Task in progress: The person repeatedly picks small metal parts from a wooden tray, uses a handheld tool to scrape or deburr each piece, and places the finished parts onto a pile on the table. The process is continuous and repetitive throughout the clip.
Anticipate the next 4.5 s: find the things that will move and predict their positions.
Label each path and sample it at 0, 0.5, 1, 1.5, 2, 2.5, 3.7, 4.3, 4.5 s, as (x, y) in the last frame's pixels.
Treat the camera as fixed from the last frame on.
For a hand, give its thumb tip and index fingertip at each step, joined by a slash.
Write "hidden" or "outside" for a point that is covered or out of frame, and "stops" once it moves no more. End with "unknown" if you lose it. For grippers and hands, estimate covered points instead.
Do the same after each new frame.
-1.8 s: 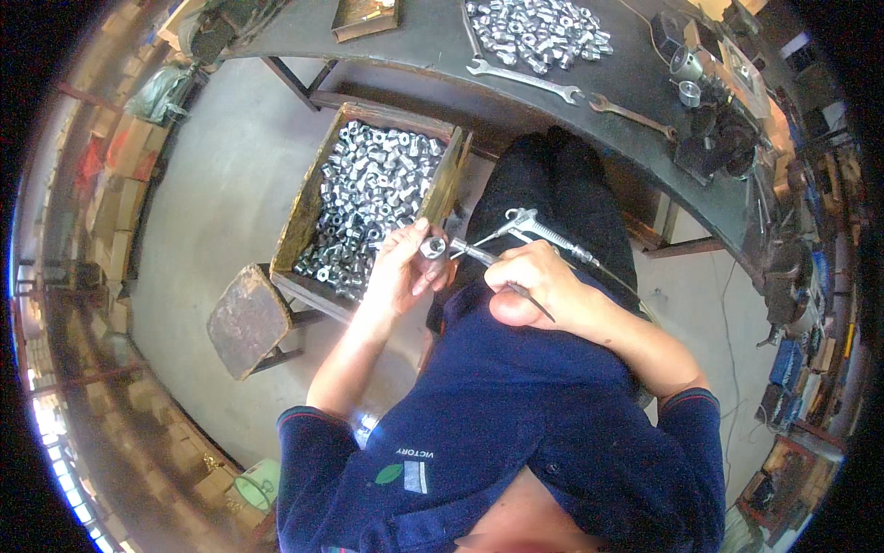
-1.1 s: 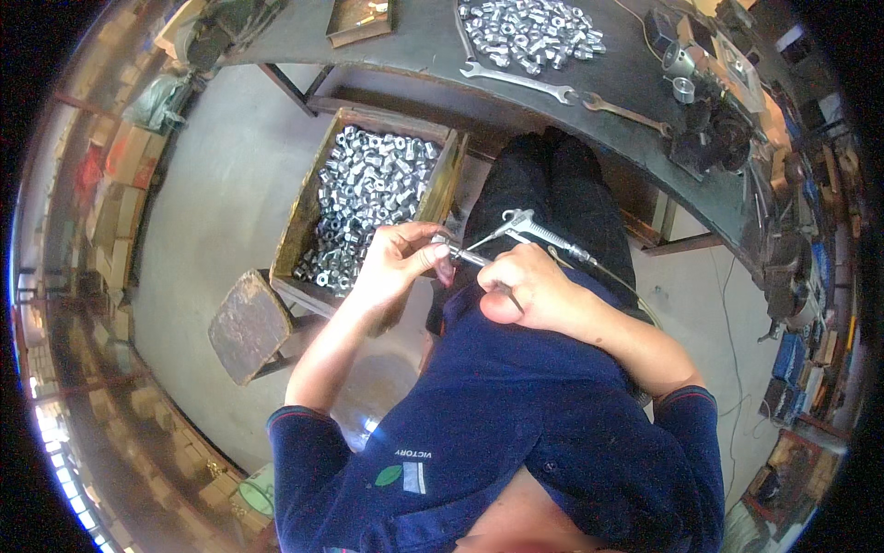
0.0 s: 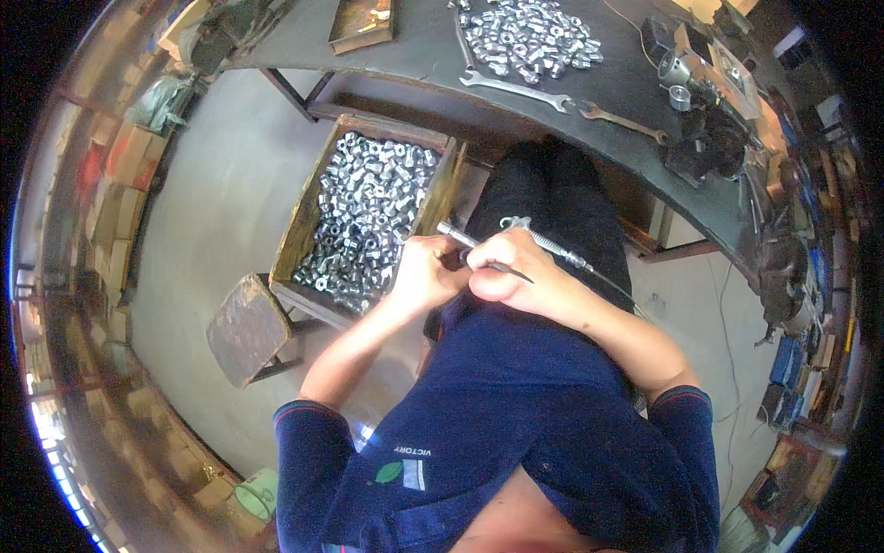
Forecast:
small metal elbow fitting: (452, 257) (441, 233) (470, 220) (470, 23) hidden hidden hidden hidden hidden
small metal elbow fitting: hidden hidden hidden hidden hidden hidden (431, 266) (435, 236) (425, 236)
thin metal file: (497, 265) (539, 292) (539, 273) (560, 268) (538, 275) (538, 280) (511, 310) (526, 285) (561, 282)
cylindrical steel tool: (460, 238) (514, 260) (514, 235) (549, 233) (523, 241) (522, 249) (464, 272) (494, 257) (545, 243)
left hand: (470, 263)/(466, 249) (448, 243)/(445, 225) (476, 233)/(472, 207) (483, 37)/(473, 13) (361, 258)/(369, 234) (376, 261)/(372, 251) (437, 247)/(445, 258) (452, 249)/(450, 236) (432, 241)/(427, 220)
right hand: (476, 284)/(485, 277) (519, 320)/(543, 311) (516, 288)/(535, 284) (547, 286)/(569, 288) (526, 301)/(548, 293) (519, 315)/(548, 298) (494, 319)/(505, 307) (515, 307)/(528, 299) (549, 317)/(570, 306)

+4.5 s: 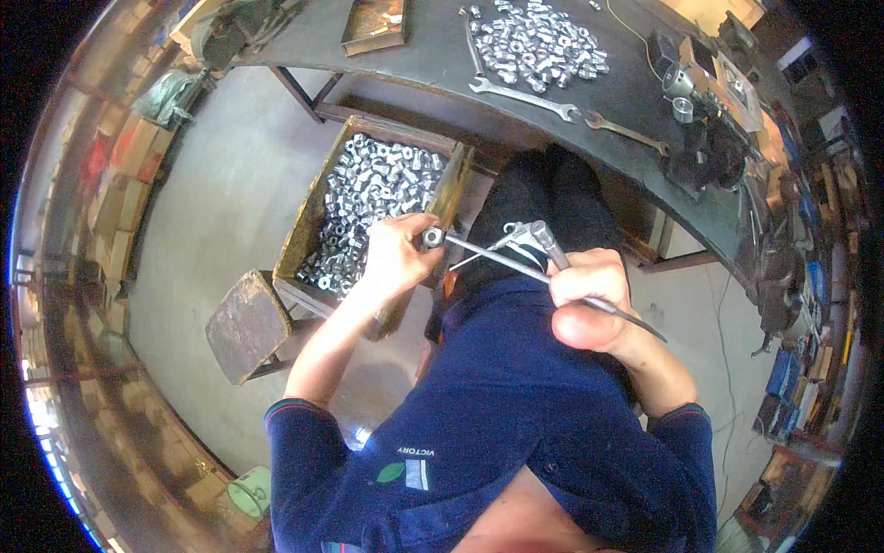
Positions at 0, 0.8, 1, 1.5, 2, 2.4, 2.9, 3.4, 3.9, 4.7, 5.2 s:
small metal elbow fitting: (431, 238) (500, 118) (516, 29) hidden hidden hidden hidden hidden hidden hidden hidden
small metal elbow fitting: hidden hidden hidden hidden (376, 228) (437, 259) (448, 251) (430, 221) (461, 244) (468, 240) (440, 198)
thin metal file: (564, 285) (577, 265) (565, 266) (549, 276) (541, 281) (518, 298) (509, 289) (541, 284) (514, 287) (522, 281) (540, 271)
cylindrical steel tool: (550, 246) (566, 227) (553, 230) (535, 244) (531, 250) (481, 264) (476, 267) (509, 247) (486, 264) (494, 256) (515, 243)
left hand: (437, 244)/(434, 222) (504, 127)/(504, 109) (526, 32)/(506, 6) (375, 242)/(381, 222) (387, 238)/(381, 227) (416, 231)/(449, 263) (458, 265)/(464, 247) (434, 222)/(443, 215) (474, 250)/(478, 242) (475, 244)/(480, 238) (448, 205)/(454, 190)
right hand: (552, 318)/(572, 309) (555, 283)/(574, 287) (549, 283)/(572, 285) (537, 298)/(554, 294) (530, 307)/(546, 299) (497, 316)/(511, 301) (499, 318)/(511, 306) (522, 310)/(544, 297) (504, 306)/(521, 305) (501, 302)/(518, 299) (536, 283)/(557, 288)

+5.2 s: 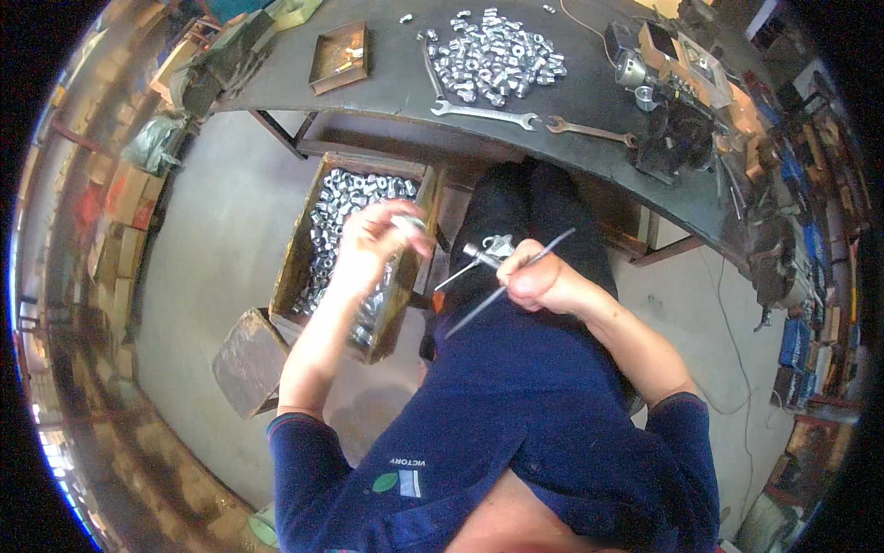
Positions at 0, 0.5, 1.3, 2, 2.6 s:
small metal elbow fitting: (407, 224) (464, 197) (434, 264) (447, 227) (428, 241)
thin metal file: (511, 281) (509, 271) (529, 283) (545, 292) (550, 286)
cylindrical steel tool: (483, 257) (489, 252) (503, 221) (528, 270) (540, 264)
silver air blow gun: (499, 247) (499, 247) (496, 253) (513, 310) (514, 310)
left hand: (416, 230)/(421, 214) (442, 184)/(468, 184) (449, 265)/(443, 263) (447, 207)/(452, 219) (430, 225)/(433, 234)
right hand: (508, 292)/(531, 295) (506, 287)/(522, 287) (509, 258)/(512, 253) (534, 318)/(549, 306) (536, 319)/(559, 304)

